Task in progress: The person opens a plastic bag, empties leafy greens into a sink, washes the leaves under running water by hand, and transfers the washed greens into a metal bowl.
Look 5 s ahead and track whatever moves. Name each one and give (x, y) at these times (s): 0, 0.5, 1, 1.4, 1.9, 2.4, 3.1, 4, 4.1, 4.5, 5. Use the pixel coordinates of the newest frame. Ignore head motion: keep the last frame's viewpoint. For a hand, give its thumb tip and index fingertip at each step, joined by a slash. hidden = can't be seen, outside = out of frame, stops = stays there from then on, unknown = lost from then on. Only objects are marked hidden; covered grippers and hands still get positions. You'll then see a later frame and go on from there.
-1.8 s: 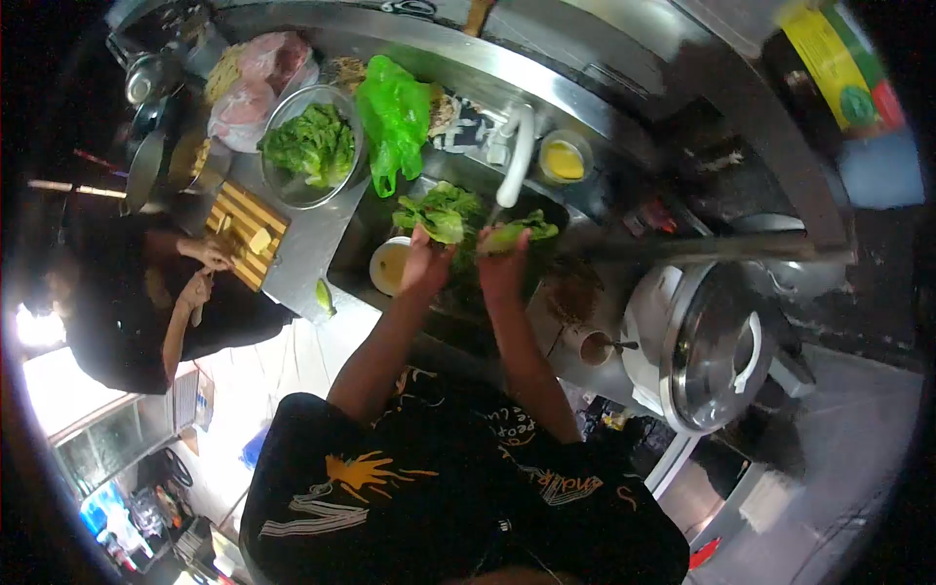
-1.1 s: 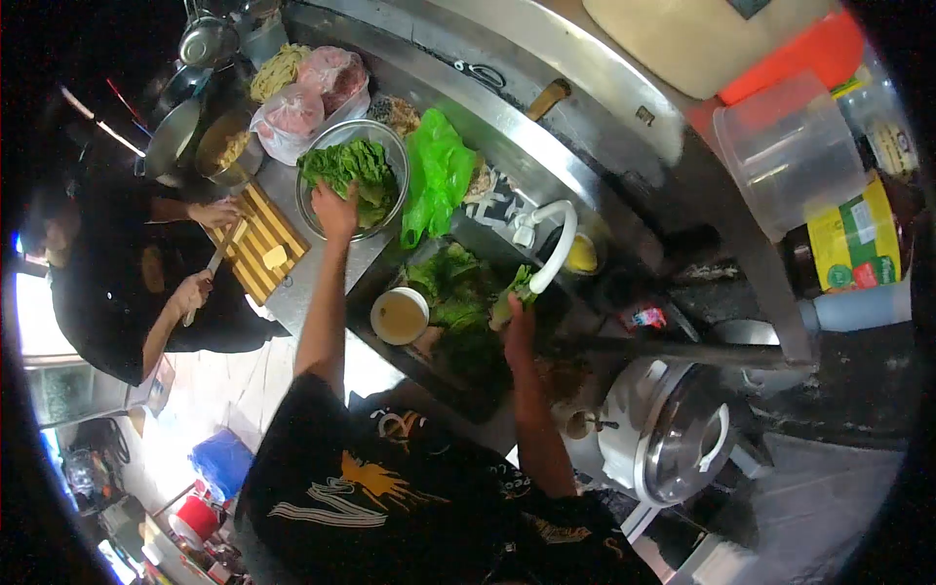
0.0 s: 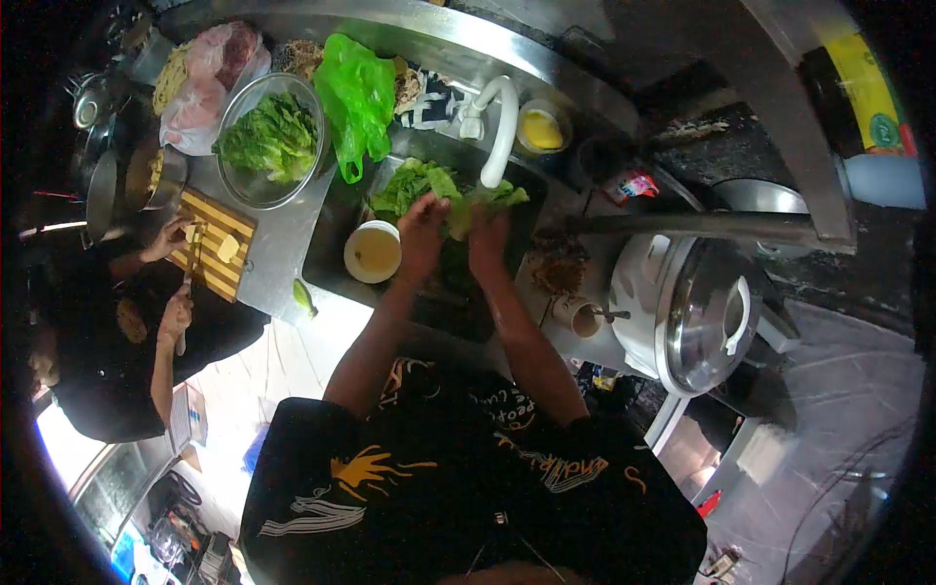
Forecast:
small romaine lettuce head: (480, 208) (515, 226) (490, 234) (466, 213) (460, 191) (383, 210) (356, 214) (497, 213) (518, 216) (493, 202) (458, 208)
left hand: (445, 205)/(447, 206) (453, 204)/(463, 199) (375, 192)/(371, 184) (286, 158)/(279, 153) (463, 220)/(456, 217) (396, 215)/(398, 208) (334, 219)/(358, 209) (447, 204)/(448, 201) (432, 205)/(432, 206) (280, 159)/(276, 166) (444, 214)/(436, 203)
right hand: (476, 205)/(481, 197) (505, 227)/(523, 214) (495, 226)/(493, 218) (479, 210)/(471, 204) (471, 207)/(471, 200) (482, 218)/(478, 213) (319, 149)/(325, 135) (494, 215)/(509, 200) (500, 224)/(517, 212) (483, 218)/(489, 200) (470, 201)/(458, 202)

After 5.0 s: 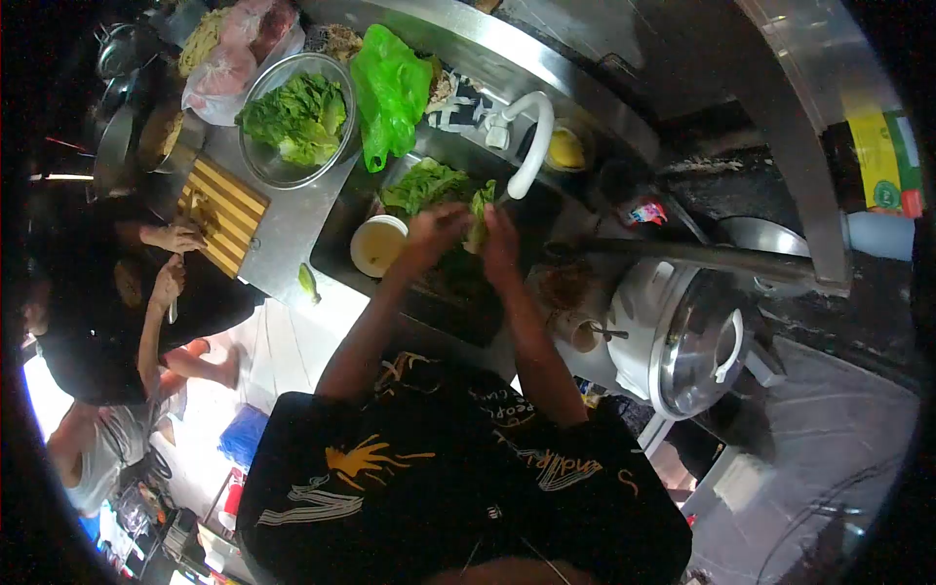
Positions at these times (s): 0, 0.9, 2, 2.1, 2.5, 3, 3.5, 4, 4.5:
small romaine lettuce head: (480, 214) (452, 202) (333, 221) (333, 223) (434, 210) (535, 221) (485, 201) (489, 196) (489, 205)
left hand: (466, 218)/(459, 206) (447, 208)/(456, 201) (313, 220)/(325, 207) (309, 224)/(322, 213) (416, 210)/(424, 202) (467, 212)/(470, 215) (298, 149)/(296, 145) (478, 223)/(475, 211) (482, 222)/(484, 212)
right hand: (492, 208)/(479, 208) (498, 205)/(488, 204) (349, 163)/(352, 154) (324, 141)/(330, 132) (426, 225)/(425, 209) (527, 224)/(528, 215) (488, 211)/(486, 201) (498, 213)/(491, 205) (492, 219)/(491, 214)

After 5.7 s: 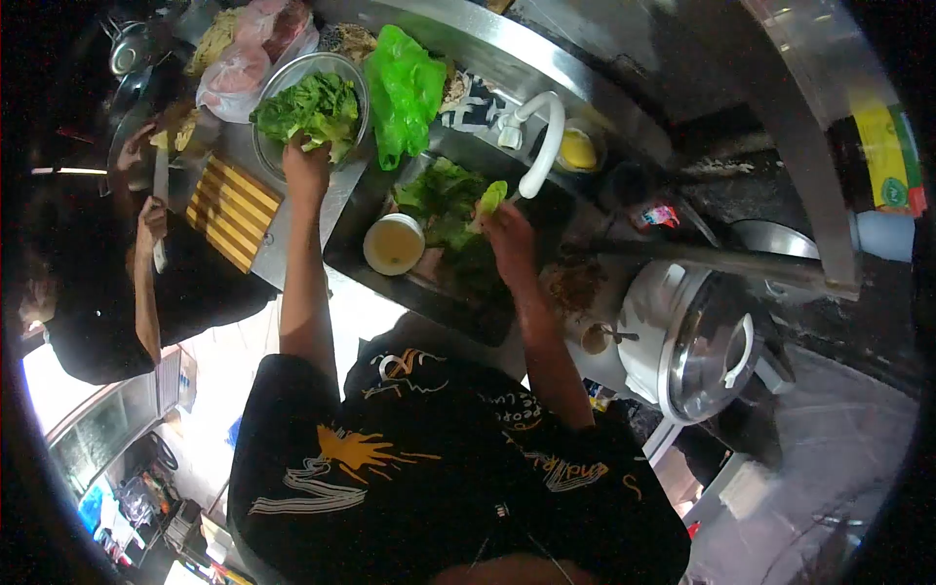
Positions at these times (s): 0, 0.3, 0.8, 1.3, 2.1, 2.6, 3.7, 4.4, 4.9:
small romaine lettuce head: (490, 200) (485, 211) (330, 244) (325, 257) (319, 279) stops
large loose lettuce leaf: hidden hidden hidden hidden hidden hidden (467, 231) (509, 220) (480, 248)
left hand: (328, 144)/(312, 135) (459, 230)/(460, 224) (333, 261)/(331, 255) (337, 263)/(317, 246) (372, 271)/(368, 259) (371, 270)/(372, 257) (462, 230)/(462, 210) (512, 210)/(515, 210) (488, 230)/(482, 216)
right hand: (488, 214)/(487, 201) (483, 226)/(483, 211) (465, 247)/(478, 219) (457, 216)/(459, 215) (439, 186)/(444, 181) (436, 175)/(442, 168) (485, 240)/(487, 234) (506, 230)/(513, 217) (503, 246)/(504, 240)

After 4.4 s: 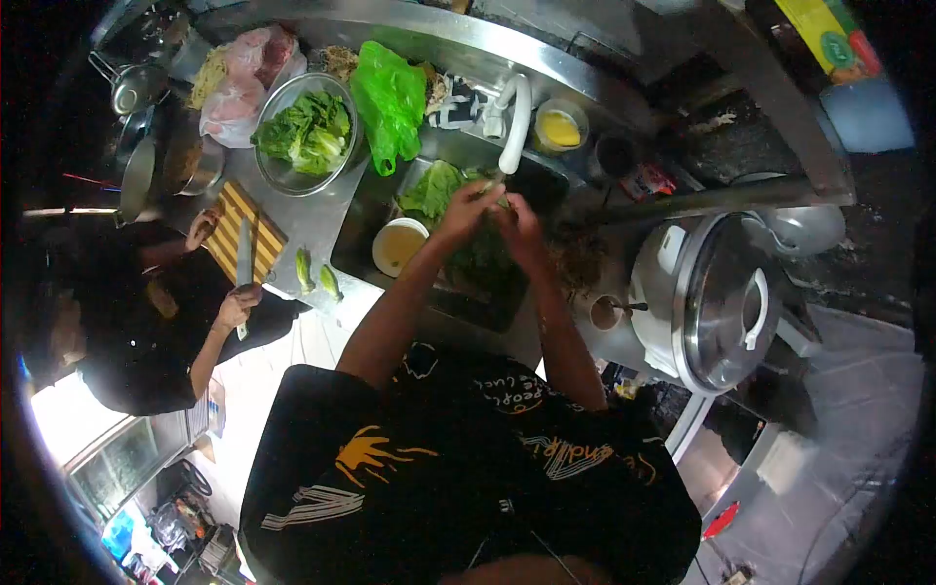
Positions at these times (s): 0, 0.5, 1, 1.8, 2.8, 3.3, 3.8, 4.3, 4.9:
large loose lettuce leaf: (494, 197) (471, 228) (433, 228) (268, 148) (276, 149) (281, 149) hidden hidden hidden
left hand: (498, 189)/(503, 190) (479, 212)/(473, 201) (382, 236)/(375, 225) (384, 255)/(372, 252) (387, 260)/(377, 259) (382, 254)/(372, 258) (383, 254)/(373, 254) (443, 201)/(450, 195) (459, 199)/(465, 191)
right hand: (495, 209)/(501, 197) (494, 225)/(494, 219) (463, 211)/(466, 209) (301, 159)/(302, 152) (307, 141)/(296, 122) (280, 112)/(275, 91) (305, 143)/(296, 121) (275, 151)/(269, 128) (301, 129)/(302, 110)

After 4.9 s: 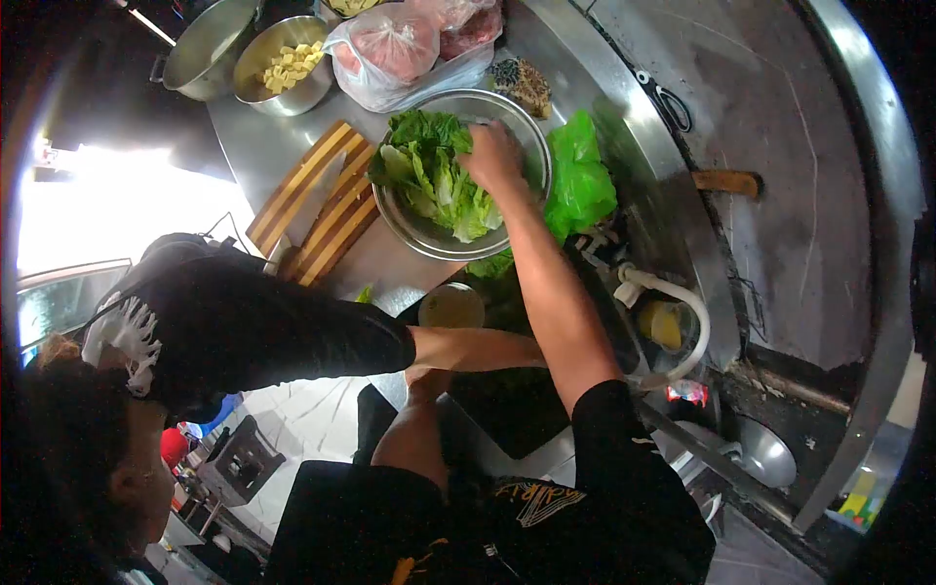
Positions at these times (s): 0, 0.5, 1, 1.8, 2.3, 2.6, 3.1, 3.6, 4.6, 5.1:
leafy romaine lettuce head: hidden hidden hidden hidden hidden (600, 354) (608, 374) (617, 370) (594, 365) (593, 360)
left hand: (564, 347)/(569, 338) (575, 334)/(581, 324) (479, 321)/(471, 315) (466, 351)/(449, 343) (485, 345)/(472, 345) (577, 366)/(570, 364) (589, 390)/(592, 373) (591, 373)/(588, 366) (469, 166)/(461, 154) (593, 376)/(585, 369)
right hand: (460, 157)/(474, 132) (436, 125)/(433, 95) (469, 198)/(495, 155) (533, 314)/(534, 310) (605, 365)/(593, 390) (596, 391)/(578, 377) (587, 389)/(592, 369) (615, 390)/(610, 371) (583, 377)/(585, 364) (592, 375)/(585, 366)

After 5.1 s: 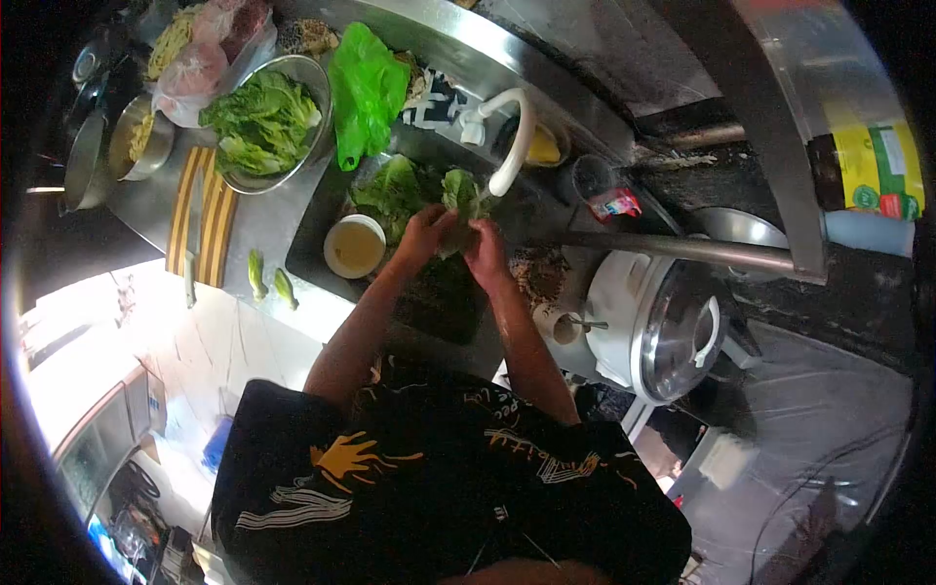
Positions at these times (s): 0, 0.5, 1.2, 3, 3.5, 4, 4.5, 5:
leafy romaine lettuce head: (461, 205) (464, 210) (463, 208) (462, 194) (452, 215) (473, 202) (480, 223) (459, 203)
left hand: (455, 215)/(452, 215) (453, 217)/(450, 206) (467, 215)/(464, 207) (314, 172)/(320, 164) (274, 114)/(267, 109) (468, 209)/(463, 209) (416, 183)/(419, 189) (299, 78)/(301, 75)
right hand: (475, 222)/(470, 219) (464, 231)/(476, 210) (484, 213)/(476, 210) (472, 203)/(467, 198) (469, 210)/(461, 205) (486, 216)/(478, 211) (481, 218)/(486, 211) (466, 207)/(471, 197)

